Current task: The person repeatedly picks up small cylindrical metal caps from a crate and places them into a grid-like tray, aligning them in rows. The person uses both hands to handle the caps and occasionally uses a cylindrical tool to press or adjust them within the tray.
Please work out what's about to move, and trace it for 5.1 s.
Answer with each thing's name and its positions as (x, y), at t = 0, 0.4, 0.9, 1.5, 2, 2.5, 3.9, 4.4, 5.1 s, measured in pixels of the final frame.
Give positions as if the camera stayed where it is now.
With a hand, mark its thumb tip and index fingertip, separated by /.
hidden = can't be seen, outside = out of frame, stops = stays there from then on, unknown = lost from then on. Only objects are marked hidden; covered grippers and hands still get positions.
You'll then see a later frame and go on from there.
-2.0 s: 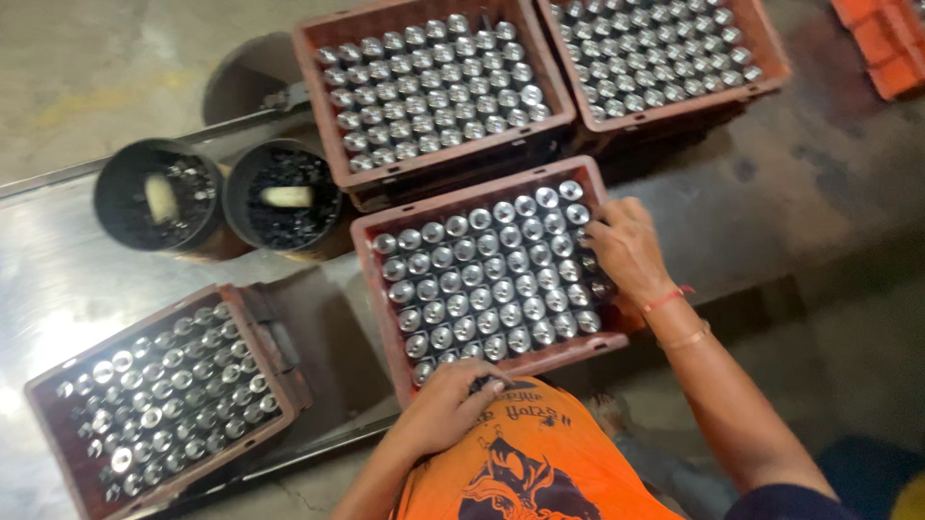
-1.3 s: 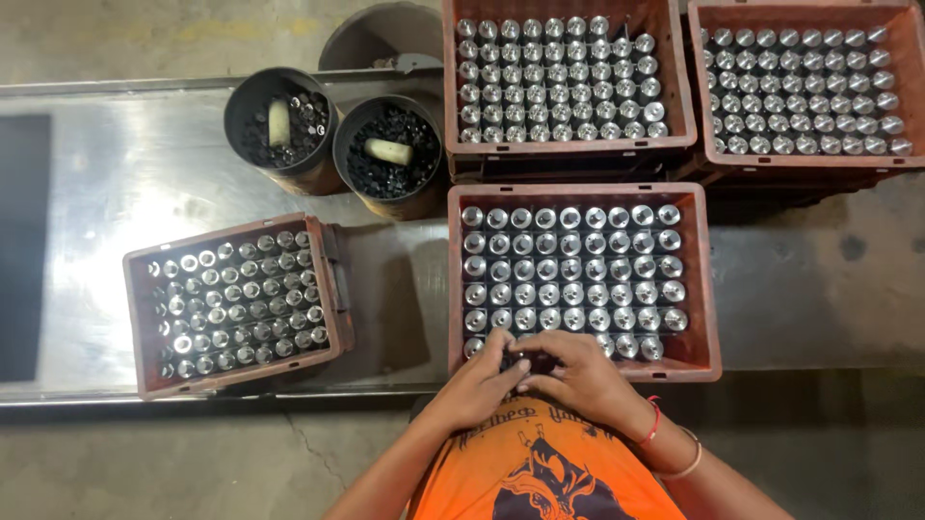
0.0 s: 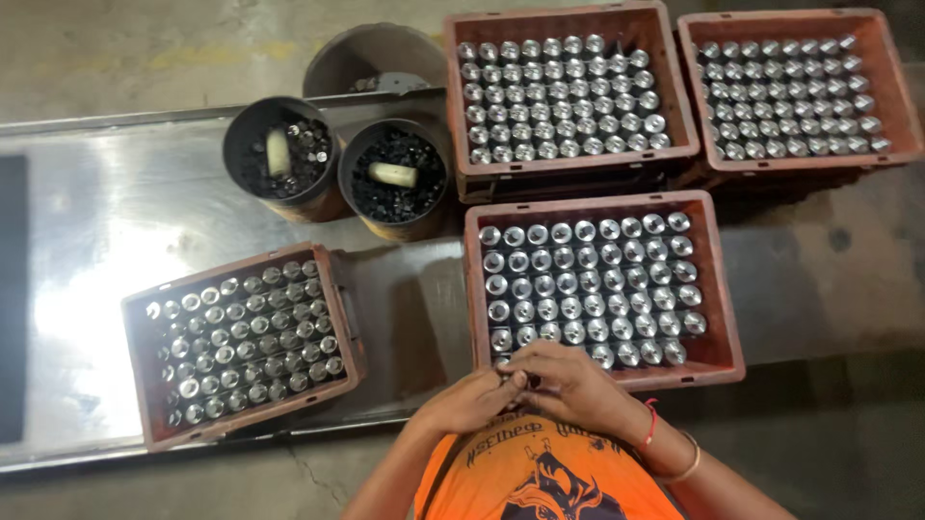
handful of small black caps: (513, 380) (508, 385) (500, 393) (518, 371) (518, 390) (524, 374) (535, 346) (539, 361) (551, 362)
left hand: (522, 374)/(510, 403) (527, 407)/(522, 407) (523, 393)/(518, 396) (533, 373)/(523, 366) (528, 393)/(527, 382) (535, 376)/(519, 364) (548, 343)/(542, 340) (560, 350)/(565, 366) (572, 353)/(565, 374)
right hand: (527, 395)/(505, 363) (533, 321)/(538, 310) (519, 308)/(523, 311) (543, 370)/(536, 349) (553, 315)/(553, 320) (560, 404)/(543, 371) (564, 368)/(571, 351) (599, 328)/(604, 314) (598, 307)/(607, 302)

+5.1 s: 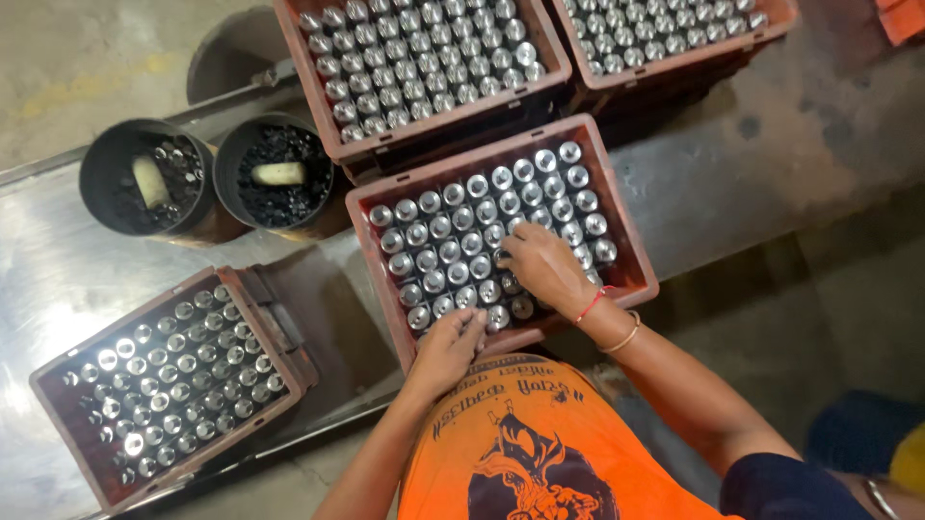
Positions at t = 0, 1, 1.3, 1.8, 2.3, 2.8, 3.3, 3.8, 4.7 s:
handful of small black caps: (467, 328) (486, 406) (486, 400) (511, 341) (533, 335) (513, 308) (483, 289) (450, 270) (476, 289)
left hand: (484, 314)/(485, 335) (490, 413)/(495, 411) (487, 414)/(501, 401) (531, 351)/(524, 331) (536, 329)/(536, 315) (524, 287)/(538, 300) (486, 270)/(500, 287) (457, 266)/(456, 247) (478, 296)/(496, 274)
right hand: (502, 261)/(510, 253) (528, 254)/(530, 259) (522, 265)/(536, 253) (550, 361)/(535, 337) (555, 249)/(550, 245) (549, 300)/(544, 280) (576, 248)/(579, 239) (567, 223)/(565, 229) (580, 231)/(567, 217)

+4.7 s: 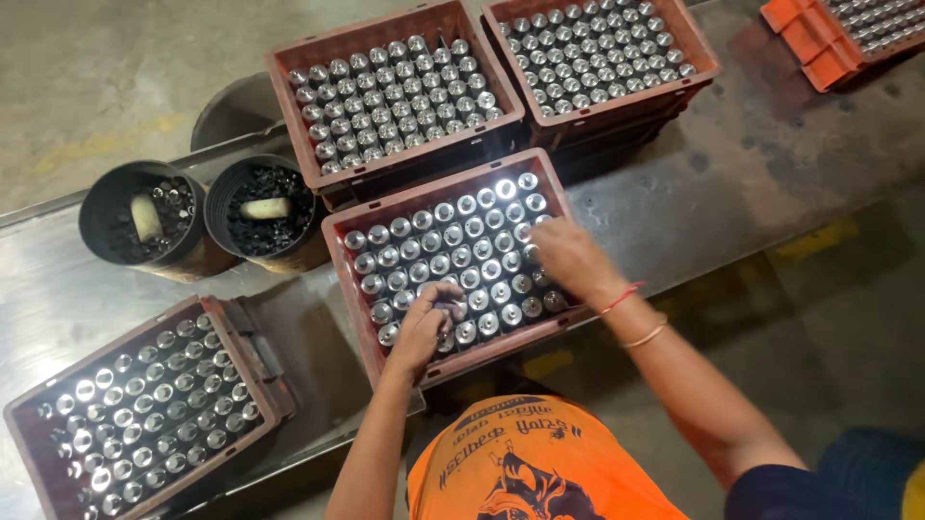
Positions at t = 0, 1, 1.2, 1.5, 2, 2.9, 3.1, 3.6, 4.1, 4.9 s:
handful of small black caps: (444, 306) (418, 282) (416, 292) (396, 293) (385, 306) (358, 294) (363, 296) (373, 294) (370, 282) (383, 281)
left hand: (446, 313)/(462, 292) (429, 272)/(424, 253) (417, 274)/(397, 243) (392, 272)/(374, 247) (383, 289)/(381, 267) (363, 271)/(366, 271) (377, 270)/(378, 278) (400, 304)/(388, 263) (382, 298)/(386, 269) (404, 288)/(389, 251)
right hand: (533, 244)/(520, 232) (475, 281)/(469, 258) (427, 293)/(415, 280) (401, 302)/(394, 283) (395, 281)/(394, 277) (381, 347)/(376, 343) (373, 329)/(364, 321) (394, 315)/(367, 286) (404, 324)/(405, 328) (386, 300)/(382, 285)

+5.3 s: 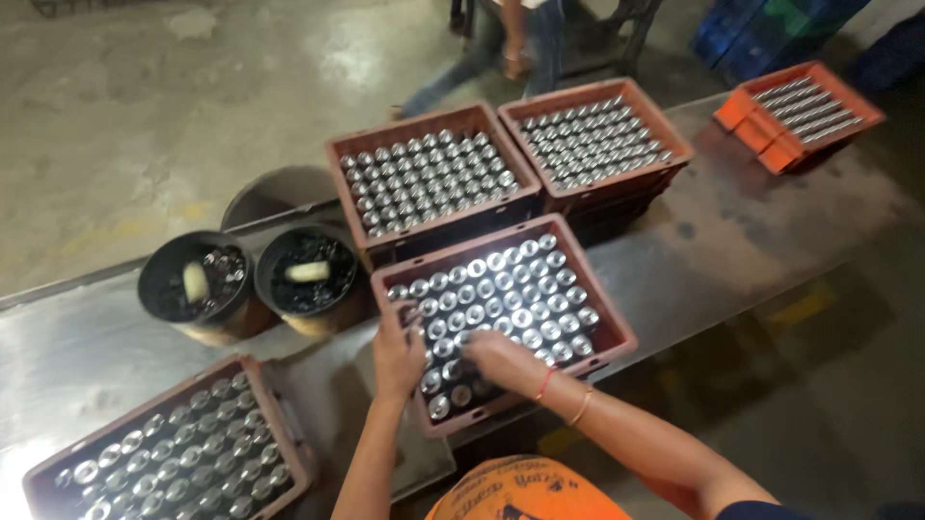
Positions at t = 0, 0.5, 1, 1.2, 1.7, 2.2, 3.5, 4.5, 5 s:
handful of small black caps: hidden hidden hidden hidden hidden hidden (325, 284) (440, 351) (456, 351)
left hand: (413, 325)/(399, 292) (422, 328)/(413, 303) (347, 267)/(320, 259) (350, 269)/(341, 268) (352, 271)/(345, 258) (337, 259)/(330, 251) (325, 264)/(332, 257) (435, 340)/(438, 328) (459, 334)/(455, 326)
right hand: (461, 357)/(462, 359) (463, 348)/(462, 354) (505, 337)/(516, 321) (525, 332)/(536, 318) (528, 329)/(540, 319) (526, 329)/(540, 324) (511, 329)/(515, 317) (506, 355)/(503, 349) (484, 343)/(480, 330)

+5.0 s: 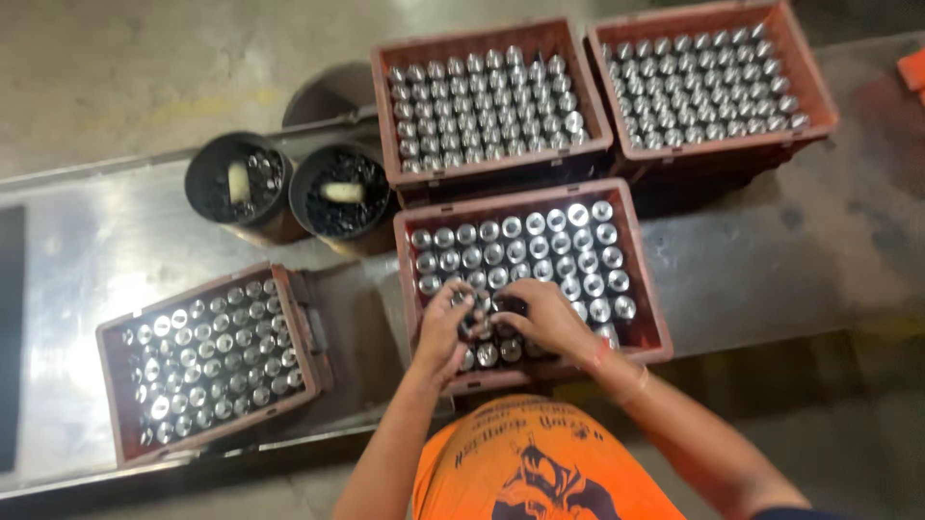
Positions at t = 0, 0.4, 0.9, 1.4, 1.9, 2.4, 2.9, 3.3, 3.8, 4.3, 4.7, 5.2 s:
handful of small black caps: (467, 315) (477, 316) (473, 312) (480, 318) (491, 319) (495, 322) (506, 321) (506, 323) (499, 320) (491, 317) (496, 316) (528, 327)
left hand: (473, 298)/(471, 288) (481, 300)/(496, 283) (487, 292)/(495, 296) (482, 295)/(497, 294) (498, 300)/(509, 300) (506, 299)/(515, 309) (510, 294)/(517, 310) (521, 313)/(516, 326) (517, 336)/(515, 327) (509, 309)/(512, 313) (507, 303)/(511, 299) (545, 321)/(538, 315)
right hand: (495, 316)/(495, 300) (491, 321)/(491, 300) (488, 326)/(490, 312) (540, 314)/(543, 303) (535, 327)/(530, 326) (518, 326)/(524, 301) (560, 312)/(555, 297) (554, 320)/(561, 324) (523, 338)/(522, 302) (593, 308)/(599, 297) (586, 317)/(577, 311) (548, 335)/(544, 318)

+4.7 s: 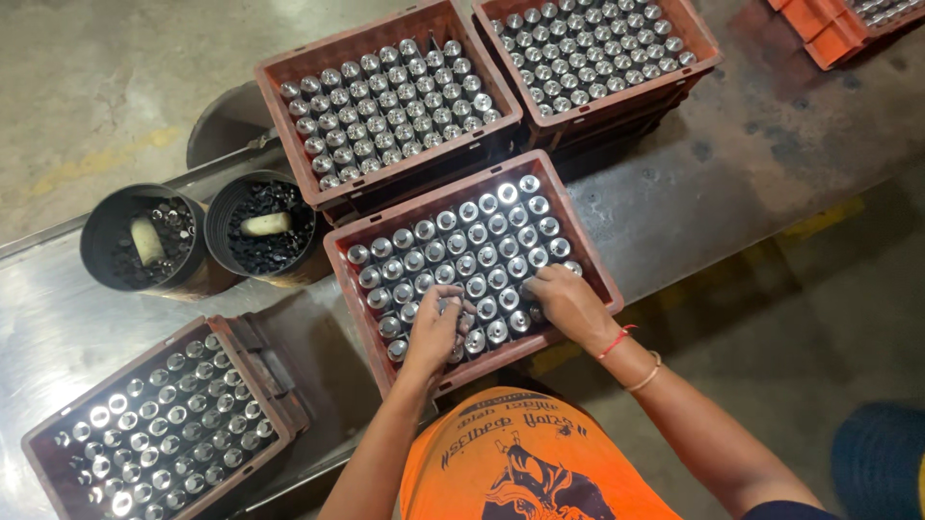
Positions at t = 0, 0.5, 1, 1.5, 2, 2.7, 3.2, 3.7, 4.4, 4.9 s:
handful of small black caps: (452, 312) (485, 315) (484, 322) (482, 315) (487, 319) (474, 305) (479, 308) (384, 332) (379, 336) (398, 336)
left hand: (460, 297)/(463, 291) (499, 305)/(491, 300) (488, 305)/(494, 298) (494, 302)/(495, 298) (503, 316)/(496, 307) (470, 279)/(485, 282) (489, 297)/(487, 295) (372, 310)/(382, 307) (384, 314)/(389, 314) (416, 340)/(402, 337)
right hand: (537, 291)/(527, 288) (504, 319)/(497, 303) (562, 275)/(554, 270) (543, 277)/(553, 278) (518, 329)/(495, 304) (570, 273)/(571, 275) (503, 307)/(499, 291) (449, 359)/(439, 349) (404, 380)/(407, 382) (410, 363)/(408, 341)

